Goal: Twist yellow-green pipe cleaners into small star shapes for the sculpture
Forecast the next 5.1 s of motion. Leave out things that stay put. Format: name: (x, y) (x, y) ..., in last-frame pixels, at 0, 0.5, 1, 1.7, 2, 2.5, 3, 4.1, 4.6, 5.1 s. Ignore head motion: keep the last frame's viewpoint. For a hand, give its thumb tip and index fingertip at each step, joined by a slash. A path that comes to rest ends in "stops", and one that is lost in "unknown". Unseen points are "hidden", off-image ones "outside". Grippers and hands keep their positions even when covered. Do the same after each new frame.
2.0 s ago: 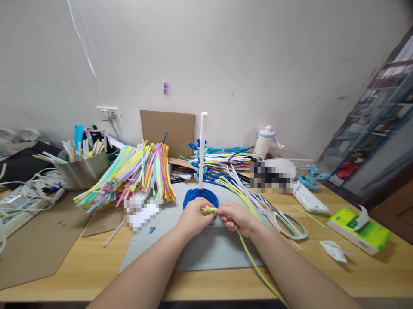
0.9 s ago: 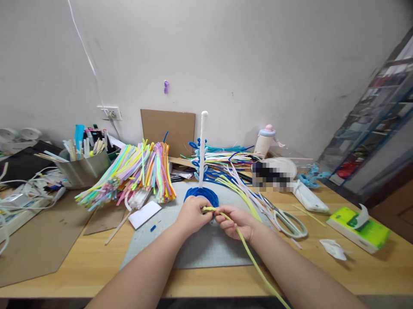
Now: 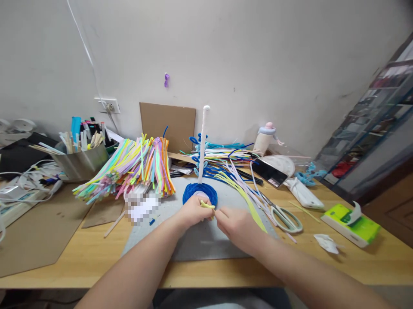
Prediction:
yellow-green pipe cleaner star with tail: (207, 205) (211, 211) (213, 211) (211, 210) (213, 212) (195, 220) (199, 215) (187, 219) (167, 215) (165, 222)
yellow-green pipe cleaner: hidden hidden hidden hidden hidden hidden hidden hidden (253, 200) (244, 239)
left hand: (212, 214)/(209, 215) (216, 220)/(214, 221) (218, 219)/(216, 220) (216, 218)/(214, 219) (217, 219)/(217, 220) (179, 217)/(182, 217) (190, 229)/(190, 206) (218, 253)/(234, 250) (211, 228)/(223, 228) (224, 217)/(220, 217)
right hand: (218, 220)/(222, 224) (221, 225)/(230, 232) (224, 223)/(233, 230) (223, 219)/(229, 227) (225, 218)/(233, 223) (239, 234)/(245, 245) (255, 236)/(249, 237) (230, 183)/(229, 181) (235, 161)/(231, 159) (227, 214)/(230, 219)

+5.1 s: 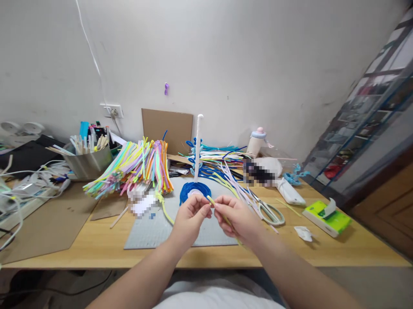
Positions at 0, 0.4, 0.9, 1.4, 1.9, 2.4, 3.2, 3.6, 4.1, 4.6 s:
yellow-green pipe cleaner star with tail: (164, 209) (165, 212) (164, 212) (164, 213) (163, 214) (163, 215) (158, 217) (155, 221) stops
yellow-green pipe cleaner: (226, 221) (220, 222) (240, 261) (211, 216) (207, 216) (230, 252) (237, 261) (239, 261) (246, 276) (264, 264)
left hand: (211, 205)/(209, 206) (214, 213)/(207, 210) (212, 219)/(209, 220) (209, 218)/(206, 217) (209, 219)/(205, 218) (206, 221)/(208, 223) (207, 229)/(214, 224) (206, 230)/(209, 233) (207, 237)/(211, 239) (201, 244)/(206, 247)
right hand: (214, 203)/(217, 207) (212, 214)/(211, 216) (213, 215)/(213, 223) (211, 216)/(211, 225) (208, 220)/(206, 223) (209, 214)/(212, 223) (212, 227)/(216, 231) (212, 230)/(216, 234) (214, 237)/(216, 242) (213, 251)/(218, 255)

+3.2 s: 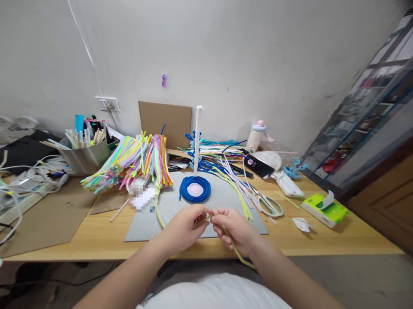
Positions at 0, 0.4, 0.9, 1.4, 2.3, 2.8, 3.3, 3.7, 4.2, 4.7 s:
yellow-green pipe cleaner: (236, 251) (238, 251) (245, 265) (262, 254) (235, 270) (240, 271) (238, 274) (229, 249) (216, 238) (243, 275)
left hand: (206, 221)/(213, 216) (205, 222)/(209, 225) (206, 229)/(210, 232) (201, 237)/(206, 239) (206, 233)/(208, 234) (205, 236)/(208, 237) (208, 237)/(209, 238) (212, 235)/(208, 239) (206, 240)/(208, 241) (211, 238)/(212, 243)
right hand: (211, 219)/(215, 223) (211, 222)/(215, 226) (213, 229)/(215, 234) (213, 243)/(217, 246) (214, 234)/(214, 240) (216, 236)/(223, 240) (219, 236)/(220, 239) (220, 235)/(222, 240) (217, 243)/(227, 250) (218, 237)/(223, 243)

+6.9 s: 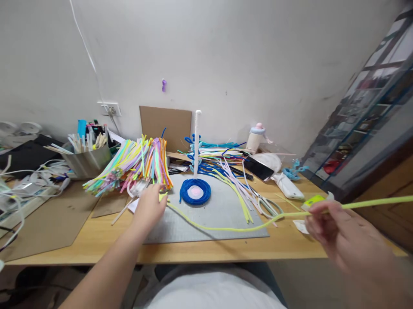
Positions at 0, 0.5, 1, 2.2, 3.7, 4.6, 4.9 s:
yellow-green pipe cleaner star with tail: (181, 216) (176, 212) (188, 193) (201, 189) (202, 189) (198, 195) (199, 198)
yellow-green pipe cleaner: (358, 204) (317, 224) (293, 275) (245, 253) (244, 255) (248, 256) (254, 249)
left hand: (169, 195)/(169, 187) (167, 199)/(165, 194) (178, 191)/(180, 192) (204, 189)/(203, 188) (206, 190)/(205, 187) (206, 193)/(203, 196) (208, 198)/(204, 201)
right hand: (324, 203)/(311, 211) (296, 243)/(313, 255) unknown

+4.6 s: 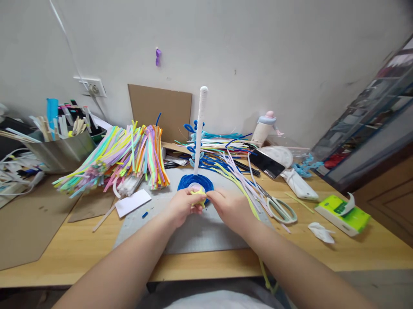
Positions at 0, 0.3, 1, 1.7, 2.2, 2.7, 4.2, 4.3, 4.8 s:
yellow-green pipe cleaner star with tail: (199, 197) (201, 201) (206, 212) (207, 208) (206, 199) (209, 199) (202, 189) stops
yellow-green pipe cleaner: (268, 283) (275, 274) (258, 240) (277, 236) (281, 241) (280, 242) hidden hidden hidden
left hand: (210, 195)/(205, 198) (212, 202)/(207, 205) (212, 216)/(211, 215) (212, 211)/(212, 208) (215, 205)/(206, 201) (214, 202)/(209, 199) (201, 186)/(198, 182) (203, 188)/(198, 183) (210, 194)/(202, 185)
right hand: (212, 199)/(209, 199) (216, 204)/(216, 207) (214, 210)/(212, 205) (215, 210)/(210, 207) (213, 202)/(215, 207) (215, 200)/(219, 204) (206, 184)/(207, 189) (208, 185)/(209, 190) (211, 188)/(213, 194)

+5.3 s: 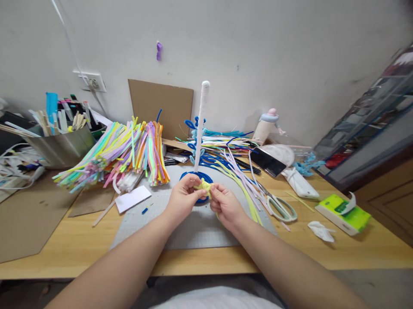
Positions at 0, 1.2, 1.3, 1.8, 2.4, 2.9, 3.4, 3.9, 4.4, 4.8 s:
yellow-green pipe cleaner star with tail: (205, 186) (201, 187) (200, 187) (198, 197) (205, 192) (202, 189) (200, 187) (205, 191) (202, 187) (198, 189)
yellow-green pipe cleaner: hidden (270, 230) (273, 231) (285, 234) (280, 233) (284, 236) (291, 240) (285, 239) (280, 238) (288, 239)
left hand: (210, 191)/(201, 185) (208, 189)/(207, 188) (207, 188)/(206, 187) (206, 202)/(200, 204) (208, 194)/(205, 194) (211, 193)/(204, 192) (209, 190)/(204, 189) (204, 185)/(205, 186) (209, 190)/(207, 188) (206, 193)/(205, 194)
right hand: (210, 186)/(211, 192) (208, 188)/(210, 193) (208, 190)/(207, 193) (208, 199)/(205, 202) (212, 195)/(211, 195) (210, 190)/(209, 192) (208, 195)/(204, 195) (211, 192)/(209, 191) (211, 187)/(211, 188) (209, 197)/(206, 199)

